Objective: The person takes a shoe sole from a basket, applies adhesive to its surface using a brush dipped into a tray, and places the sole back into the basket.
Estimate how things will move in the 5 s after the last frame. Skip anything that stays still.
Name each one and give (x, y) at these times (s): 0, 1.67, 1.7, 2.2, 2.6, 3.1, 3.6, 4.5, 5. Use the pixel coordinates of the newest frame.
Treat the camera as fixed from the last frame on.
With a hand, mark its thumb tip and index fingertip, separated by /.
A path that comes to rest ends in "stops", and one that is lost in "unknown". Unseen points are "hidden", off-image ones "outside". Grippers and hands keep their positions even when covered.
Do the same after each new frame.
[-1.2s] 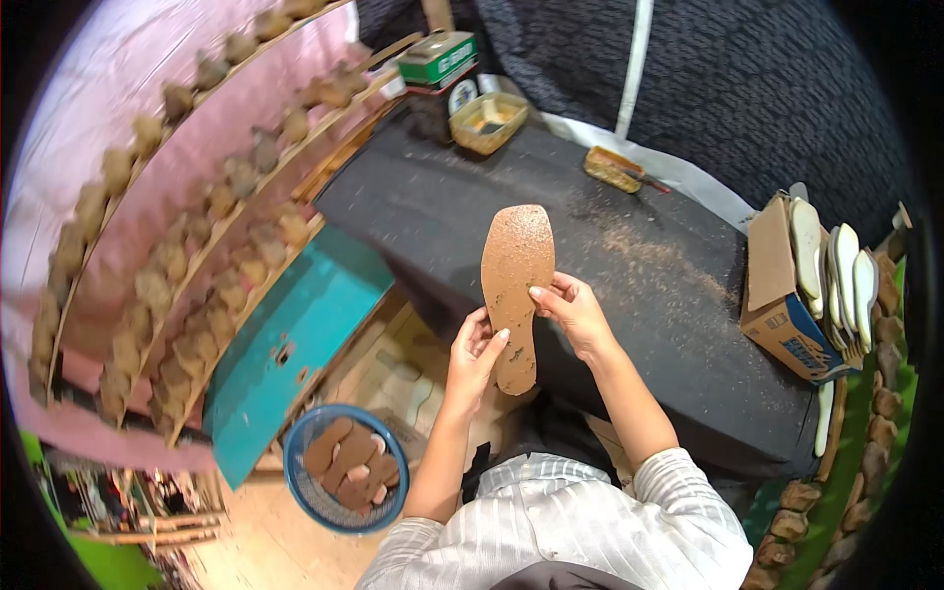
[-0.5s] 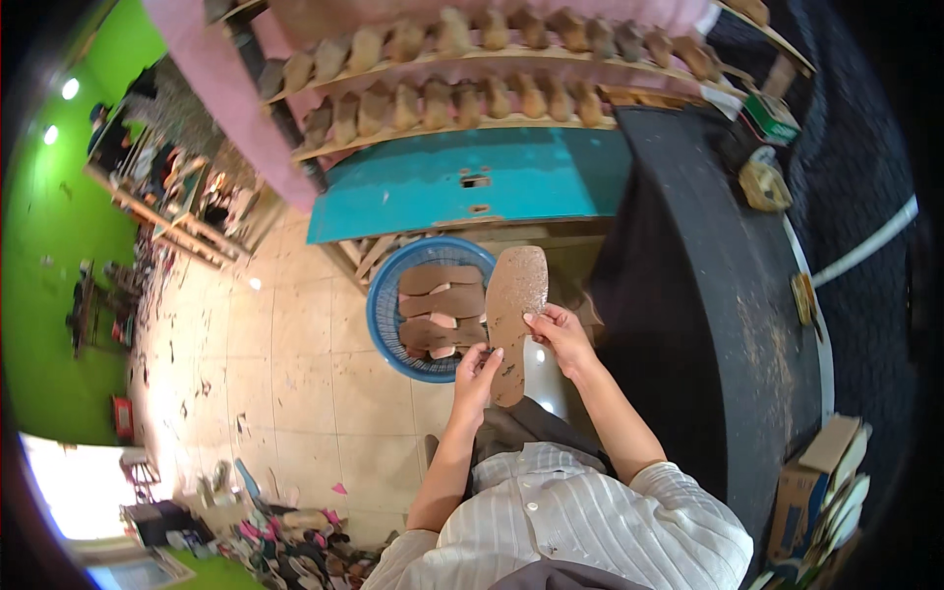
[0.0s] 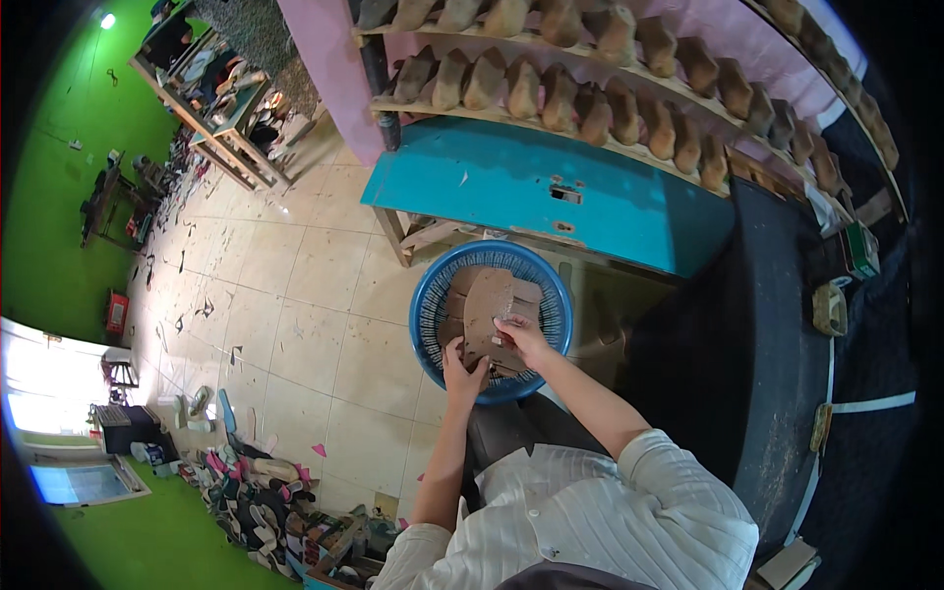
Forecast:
brown shoe sole: (484, 314) (459, 316) (460, 314) (472, 302) (472, 302) hidden hidden hidden hidden
left hand: (486, 361)/(460, 339) (443, 346)/(441, 331) (441, 342)/(439, 328) (489, 315)/(488, 312) (685, 416)/(688, 412) (753, 485)/(754, 482) (781, 486)/(783, 486) (780, 486)/(782, 486) (823, 407)/(822, 427)
right hand: (495, 318)/(496, 320) (484, 331)/(483, 332) (487, 333)/(487, 333) (582, 356)/(585, 351) (731, 507)/(732, 505) (753, 570)/(752, 570) unknown

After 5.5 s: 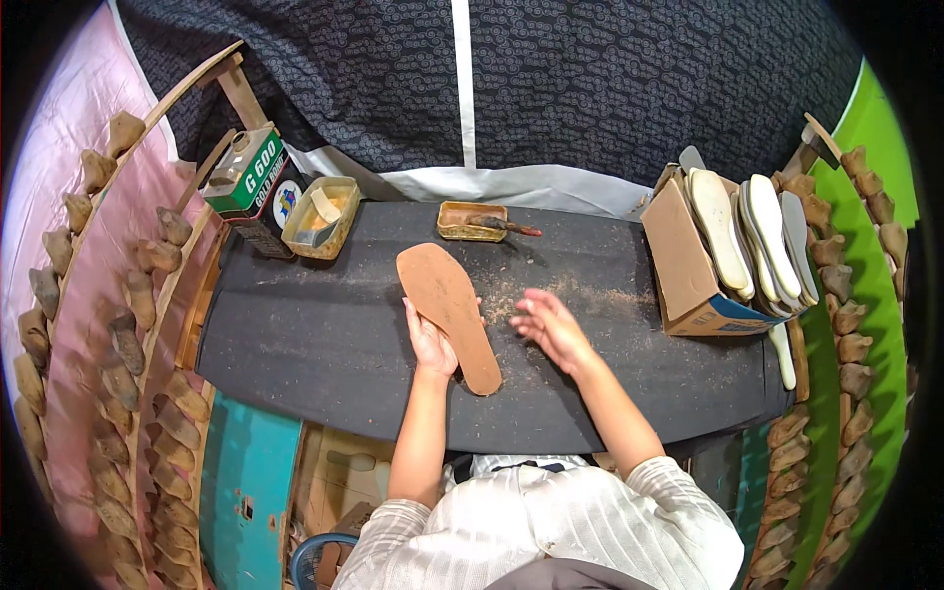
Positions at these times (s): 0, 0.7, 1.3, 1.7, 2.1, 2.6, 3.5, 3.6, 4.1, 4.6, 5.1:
glue brush with red handle: (500, 224) (504, 221) (521, 220) (485, 278) (488, 292) (477, 284) (466, 319) (474, 331) (481, 334) (473, 320) (470, 318)
left hand: (403, 299)/(446, 278) (415, 299)/(467, 284) (415, 299)/(469, 285) (415, 309)/(460, 284) (419, 312)/(464, 287) (416, 312)/(464, 288) (404, 307)/(457, 278) (402, 307)/(453, 277) (402, 307)/(451, 277) (397, 307)/(444, 275) (394, 308)/(438, 275)
right hand: (528, 302)/(526, 292) (507, 228)/(510, 217) (537, 230)/(537, 224) (494, 309)/(504, 289) (492, 325)/(500, 304) (495, 322)/(494, 304) (485, 344)/(475, 327) (488, 349)/(476, 333) (498, 347)/(482, 332) (494, 348)/(476, 330) (499, 342)/(479, 327)

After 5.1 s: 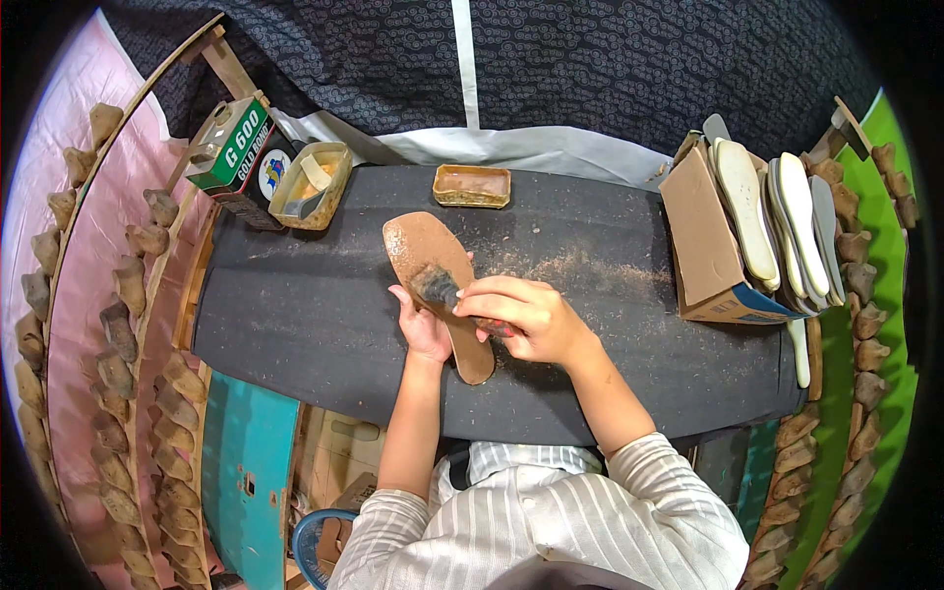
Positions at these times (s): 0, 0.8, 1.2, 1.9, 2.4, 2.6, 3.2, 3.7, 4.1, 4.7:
brown shoe sole with white backing: (443, 294) (442, 298) (444, 300) (451, 301) (461, 301) (460, 303) (456, 302) (450, 303) (450, 303) (443, 299)
glue brush with red handle: (459, 301) (533, 186) (507, 177) (504, 185) (499, 257) (479, 260) (477, 280) (469, 304) (454, 290) (501, 182)
left hand: (383, 283)/(433, 246) (392, 280)/(444, 250) (395, 283)/(451, 255) (402, 282)/(463, 257) (402, 287)/(460, 259) (403, 290)/(456, 263) (400, 289)/(450, 259) (401, 286)/(446, 255) (389, 294)/(429, 258) (392, 284)/(449, 256)
right hand: (494, 325)/(470, 310) (554, 200)/(552, 184) (511, 174)/(503, 163) (522, 196)/(513, 179) (515, 287)/(503, 260) (498, 296)/(492, 268) (493, 310)/(484, 284) (485, 333)/(472, 311) (485, 330)/(468, 311) (526, 198)/(503, 178)

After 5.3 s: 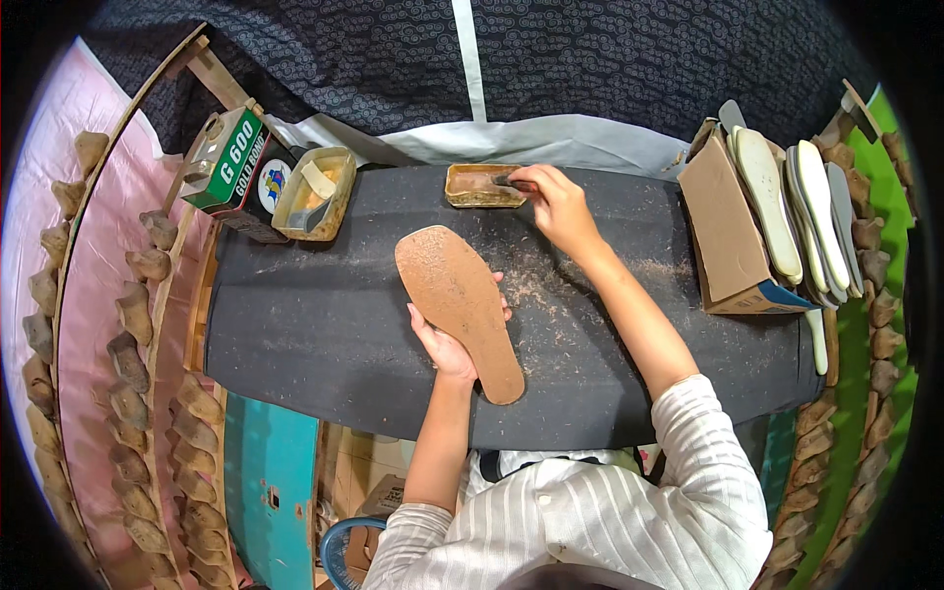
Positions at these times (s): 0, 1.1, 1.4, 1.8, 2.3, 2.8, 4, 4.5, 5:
brown shoe sole with white backing: (463, 308) (455, 312) (456, 312) (458, 310) (454, 308) (443, 311) stops
glue brush with red handle: (516, 181) (503, 327) (491, 312) (503, 283) (511, 295) (515, 358) (524, 185) (508, 178) (508, 274)
left hand: (403, 304)/(466, 263) (399, 310)/(449, 262) (393, 310)/(441, 263) (393, 311)/(435, 263) (396, 304)/(432, 258) (389, 306)/(428, 260) (392, 305)/(438, 262) stops
right hand: (539, 192)/(517, 177) (531, 338)/(506, 330) (529, 334)/(503, 325) (534, 318)/(513, 303) (536, 324)/(517, 312) (536, 367)/(518, 359) (543, 193)/(532, 179) (515, 175)/(501, 165) (543, 289)/(512, 272)

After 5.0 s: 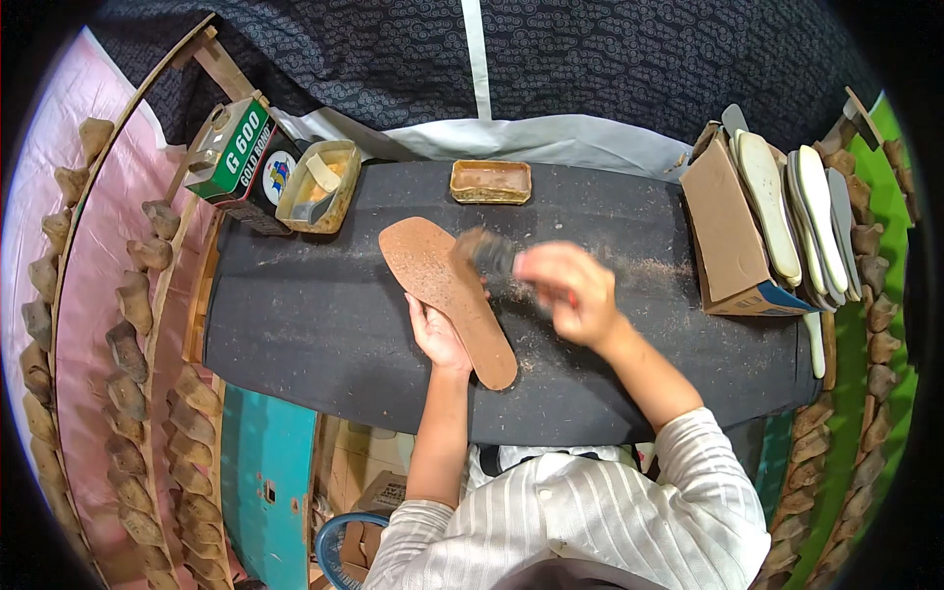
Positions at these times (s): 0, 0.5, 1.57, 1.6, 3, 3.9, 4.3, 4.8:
glue brush with red handle: (515, 267) (520, 389) (545, 400) (548, 398) (521, 314) (508, 350) (540, 400) (528, 381)
left hand: (405, 293)/(442, 256) (402, 296)/(445, 256) (395, 296)/(426, 256) (397, 295)/(429, 255) (413, 292)/(455, 254) (398, 297)/(438, 255) (387, 296)/(422, 255) (397, 297)/(438, 254)
right hand: (549, 283)/(520, 264) (538, 404)/(522, 396) (571, 415)/(548, 410) (577, 413)/(554, 404) (551, 336)/(527, 318) (527, 377)/(516, 365) (565, 412)/(545, 404) (557, 398)/(536, 385)

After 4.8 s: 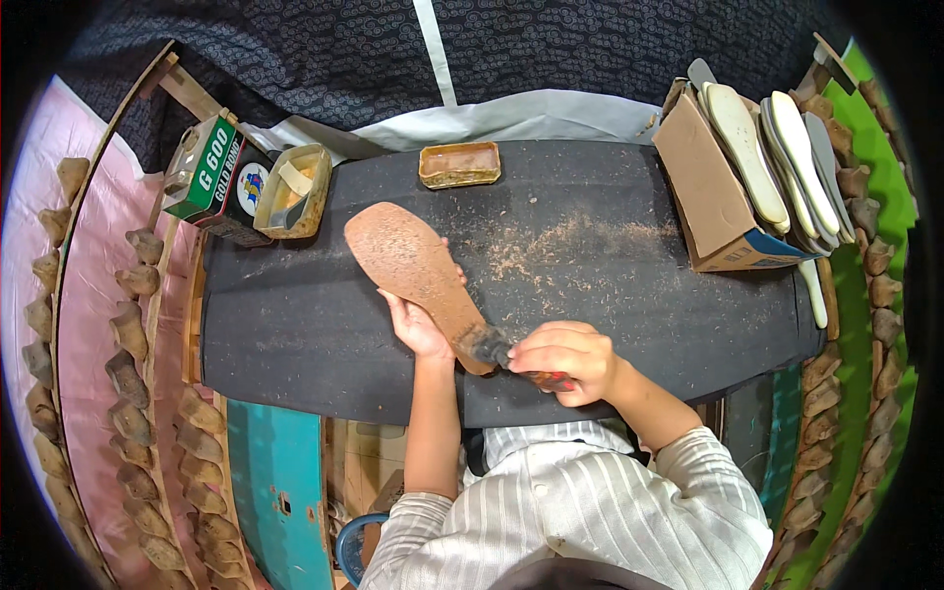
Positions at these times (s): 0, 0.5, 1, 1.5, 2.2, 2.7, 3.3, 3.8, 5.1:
brown shoe sole with white backing: (422, 283) (433, 282) (421, 284) (436, 281) (433, 283) (451, 282) (438, 281) (463, 286) (434, 283)
glue brush with red handle: (512, 357) (494, 354) (535, 369) (505, 350) (505, 324) (470, 241) (501, 350) (470, 267) (498, 313)
left hand: (375, 290)/(412, 243) (389, 283)/(427, 246) (373, 290)/(408, 244) (388, 283)/(429, 240) (385, 285)/(426, 245) (399, 288)/(434, 250) (394, 278)/(438, 241) (416, 280)/(450, 252) (388, 283)/(423, 243)
right hand: (545, 372)/(519, 360) (513, 376)/(497, 362) (565, 370)/(538, 367) (538, 364)/(511, 355) (527, 346)/(510, 330) (497, 274)/(477, 251) (522, 370)/(504, 360) (497, 291)/(480, 273) (529, 328)/(502, 319)

